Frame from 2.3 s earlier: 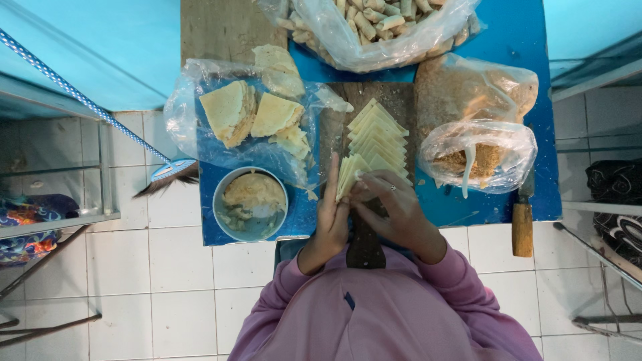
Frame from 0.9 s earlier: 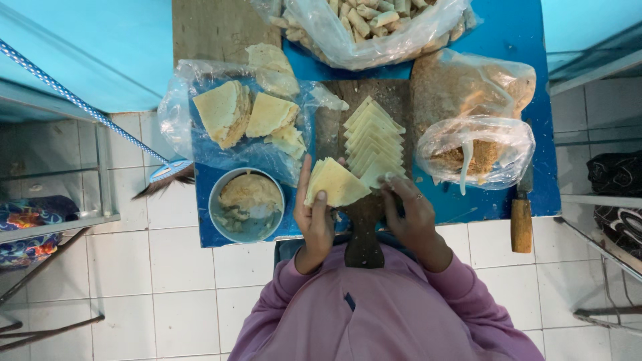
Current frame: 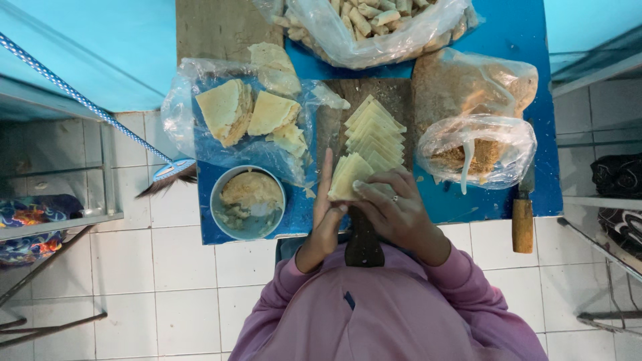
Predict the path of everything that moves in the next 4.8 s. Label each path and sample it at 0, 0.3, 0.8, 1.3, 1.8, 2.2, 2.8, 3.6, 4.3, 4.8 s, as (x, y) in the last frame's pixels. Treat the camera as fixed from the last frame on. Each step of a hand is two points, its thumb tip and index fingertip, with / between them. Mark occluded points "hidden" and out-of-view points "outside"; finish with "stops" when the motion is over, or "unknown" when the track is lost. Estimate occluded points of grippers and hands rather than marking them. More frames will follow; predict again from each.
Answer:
small stack of triangular pastry wrappers: (349, 176) (350, 177) (335, 181) (332, 181) (351, 179) (349, 186) (320, 186) (344, 146) (276, 95) (276, 95)
light blue bowl of paste: (248, 203) (248, 203) (248, 203) (248, 203) (248, 203) (248, 203) (248, 203) (248, 203) (271, 189) (277, 200)
thin triangular pastry wrapper: hidden (359, 178) (380, 177) (375, 189) (382, 190) (387, 191) hidden hidden hidden hidden
thin triangular pastry wrapper: hidden hidden hidden hidden hidden (390, 163) (375, 194) (371, 209) stops
left hand: (344, 209)/(328, 152) (350, 204)/(332, 155) (330, 196)/(306, 157) (329, 200)/(304, 154) (349, 204)/(329, 154) (343, 199)/(324, 156) (318, 197)/(293, 159) (283, 230)/(256, 207) (311, 200)/(233, 176) (319, 209)/(261, 210)
right hand: (355, 204)/(358, 186) (369, 194)/(376, 173) (399, 180)/(401, 173) (381, 210)/(378, 201) (359, 205)/(367, 186) (411, 173)/(426, 152) (380, 214)/(379, 208) (350, 153)/(353, 96) (327, 190)/(297, 172) (320, 224)/(299, 191)

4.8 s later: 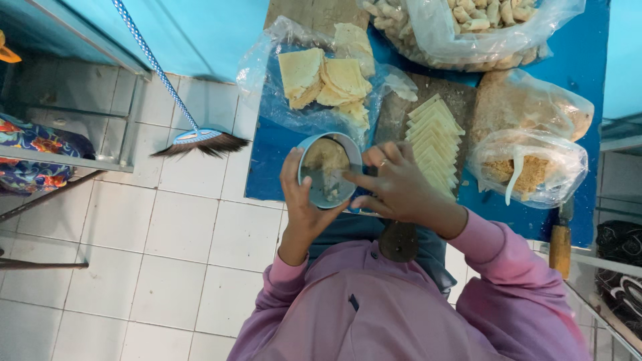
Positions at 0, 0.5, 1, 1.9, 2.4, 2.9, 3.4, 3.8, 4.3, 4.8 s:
left hand: (352, 196)/(308, 177) (351, 199)/(316, 179) (351, 198)/(323, 191) (353, 200)/(325, 201) (354, 205)/(330, 203) (353, 204)/(331, 204) (353, 206)/(330, 203) (352, 205)/(331, 204) (354, 204)/(334, 207) (353, 204)/(336, 206)
right hand: (353, 209)/(340, 172) (341, 207)/(333, 169) (340, 202)/(335, 179) (351, 201)/(341, 183) (354, 212)/(345, 186) (355, 205)/(349, 181) (356, 213)/(345, 182) (366, 220)/(355, 187) (359, 206)/(346, 195) (364, 223)/(354, 192)

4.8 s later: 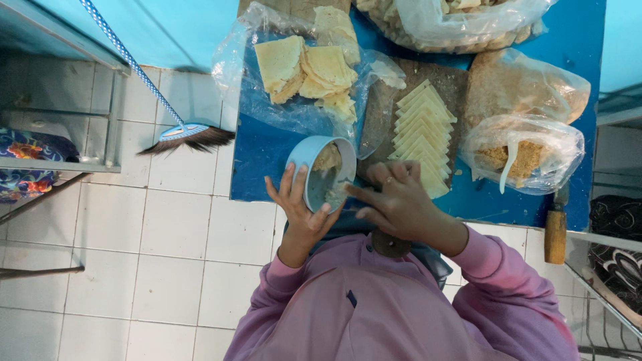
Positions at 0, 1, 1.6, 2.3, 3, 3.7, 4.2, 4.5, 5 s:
light blue bowl of paste: (322, 174) (302, 167) stops
left hand: (345, 197)/(327, 203) (347, 223)/(298, 209) (394, 209)/(399, 178) (392, 204)/(397, 182) (393, 198)/(398, 170) (391, 198)/(397, 171) (391, 183)/(395, 151) stops
right hand: (357, 217)/(346, 185) (447, 181)/(432, 160) (408, 199)/(422, 169) (410, 196)/(405, 153) (411, 185)/(410, 144) (408, 174)/(414, 129) (409, 169)/(410, 128) (413, 178)/(404, 139) (411, 160)/(406, 116)

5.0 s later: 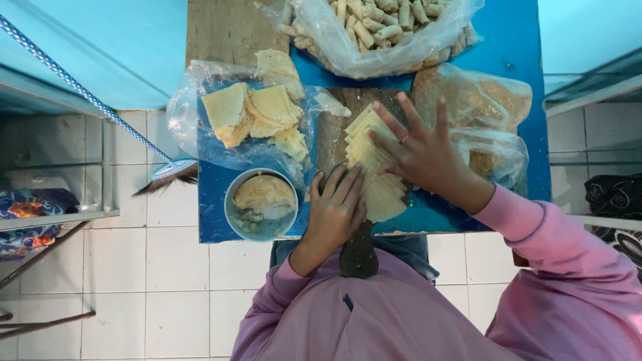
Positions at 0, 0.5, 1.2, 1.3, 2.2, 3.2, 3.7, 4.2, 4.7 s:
white plastic spoon: (465, 162) (465, 162) (465, 162) (465, 162) (465, 162) (465, 162) (483, 167) (492, 171) (445, 194)
thin triangular pastry wrapper: (382, 204) (382, 204) (382, 204) (382, 204) (382, 204) (382, 204) (372, 209) (368, 210) (367, 212)
left hand: (362, 201)/(362, 171) (361, 200)/(362, 170) (359, 194)/(363, 166) (359, 194)/(363, 166) (360, 195)/(364, 166) (359, 204)/(358, 199) (352, 205)/(348, 196) (349, 208)/(345, 194) (348, 213)/(343, 195)
right hand: (383, 173)/(371, 133) (381, 147)/(372, 117) (383, 137)/(377, 103) (379, 134)/(375, 103) (383, 129)/(377, 104) (466, 177)/(483, 158) (499, 170)/(528, 156) (518, 171)/(545, 162) (484, 196)/(498, 183)

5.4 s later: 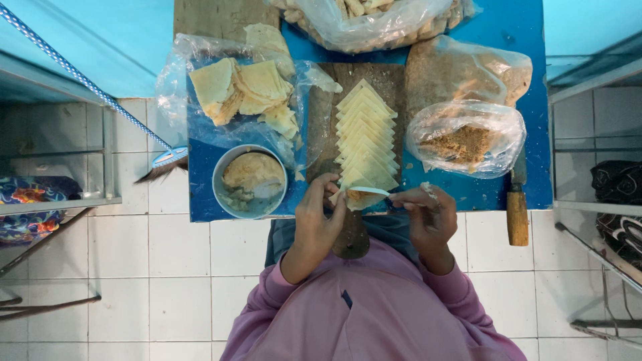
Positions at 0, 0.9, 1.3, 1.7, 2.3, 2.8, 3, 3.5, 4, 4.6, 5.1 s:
white plastic spoon: (375, 192) (487, 152) (477, 153) stops
thin triangular pastry wrapper: (362, 196) (362, 194) (363, 194) (363, 188) (360, 189) (358, 188) (356, 187) (354, 184) (351, 177) (354, 174) (355, 158)
left hand: (342, 192)/(336, 175) (337, 195)/(342, 187) (347, 201)/(347, 193) (349, 205)/(354, 193) (349, 211)/(353, 196) (346, 209)/(354, 195) (345, 203)/(352, 192) (349, 204)/(351, 193) (346, 196)/(350, 191) (344, 188)/(347, 180) (342, 178)/(341, 161)
right hand: (410, 200)/(428, 185) (516, 165)/(544, 154) (375, 203)/(399, 178) (367, 203)/(385, 187) (370, 213)/(372, 195) (366, 207)/(375, 177) (365, 199)/(372, 170) (363, 201)/(361, 177) (366, 190)/(355, 168) (360, 187)/(354, 169) (370, 169)/(375, 155)

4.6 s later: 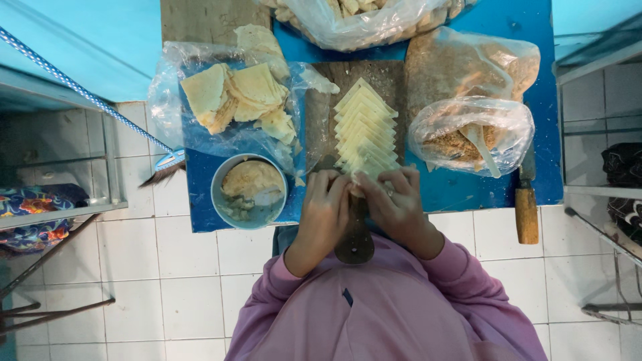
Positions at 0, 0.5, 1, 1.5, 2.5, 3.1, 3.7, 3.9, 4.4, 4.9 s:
white plastic spoon: (483, 149) (483, 149) (483, 149) (487, 147) (494, 142) (500, 147) (388, 183) (377, 188) (492, 149) (461, 152)
thin triangular pastry wrapper: (355, 175) (356, 159) hidden hidden hidden hidden hidden hidden hidden hidden
left hand: (346, 189)/(349, 180) (343, 179)/(342, 162) (369, 205)/(357, 166) (358, 189)/(347, 172) (350, 185)/(342, 177) (350, 184)/(341, 180) (344, 193)/(337, 183) (344, 193)/(339, 185) (353, 195)/(348, 188) (355, 198)/(355, 189)
right hand: (363, 187)/(355, 170) (372, 168)/(377, 154) (376, 203)/(371, 149) (449, 136)/(481, 107) (498, 145)/(522, 128) (522, 151)/(553, 132) (418, 183)/(432, 164) (412, 201)/(419, 193) (505, 178)/(537, 173) (384, 192)/(401, 178)

